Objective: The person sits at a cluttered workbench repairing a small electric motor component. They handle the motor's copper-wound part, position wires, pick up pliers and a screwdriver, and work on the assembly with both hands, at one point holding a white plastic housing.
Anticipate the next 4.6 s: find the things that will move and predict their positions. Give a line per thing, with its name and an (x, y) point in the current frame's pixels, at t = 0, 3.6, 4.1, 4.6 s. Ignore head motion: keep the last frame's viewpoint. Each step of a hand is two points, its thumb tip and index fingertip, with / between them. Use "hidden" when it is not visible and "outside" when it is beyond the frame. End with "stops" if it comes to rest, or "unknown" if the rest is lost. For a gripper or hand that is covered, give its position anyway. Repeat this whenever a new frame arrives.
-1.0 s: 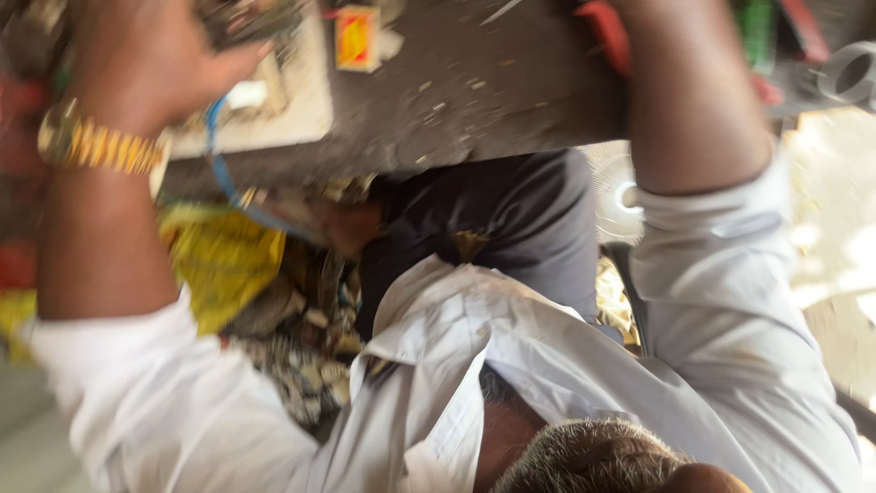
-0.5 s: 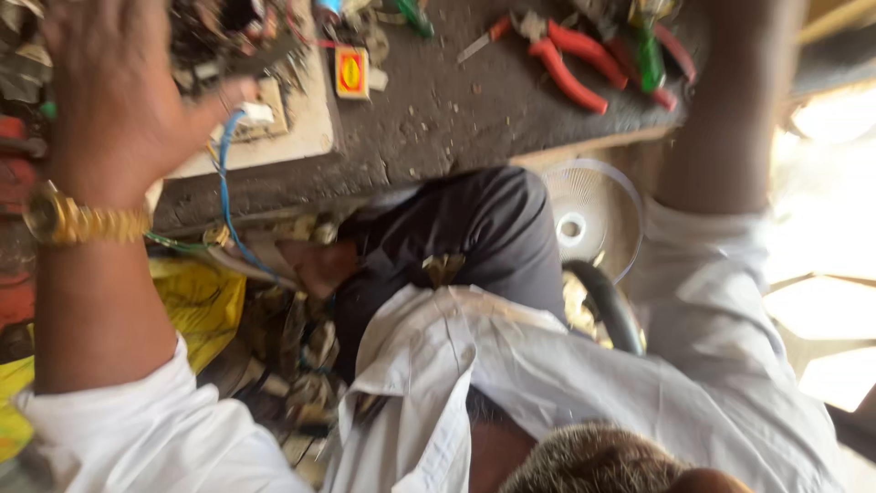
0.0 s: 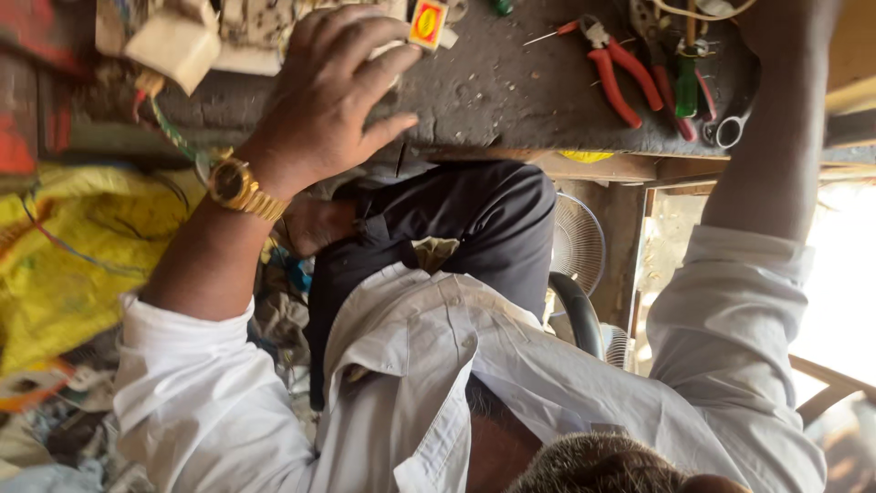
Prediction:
small electric motor with white plastic gear housing: hidden (512, 118) (526, 100) (505, 89)
right hand: (736, 46)/outside (536, 115)/(554, 89) (551, 111)/(565, 79) (543, 106)/(553, 58)

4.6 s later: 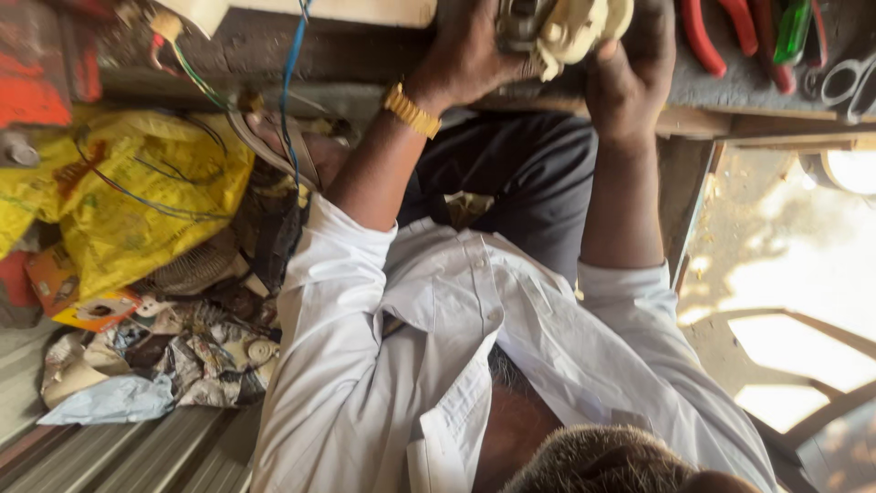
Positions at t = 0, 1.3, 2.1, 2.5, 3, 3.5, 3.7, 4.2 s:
small electric motor with white plastic gear housing: (564, 27) (558, 35) (535, 41) (541, 39) (550, 37) (555, 37) (553, 35) (560, 29)
right hand: (608, 49)/outside (643, 58)/(614, 15) (592, 81)/(591, 36) (592, 76)/(607, 20) (622, 57)/(600, 22) (631, 30)/(599, 17) (632, 34)/(600, 15) (617, 45)/(602, 14)

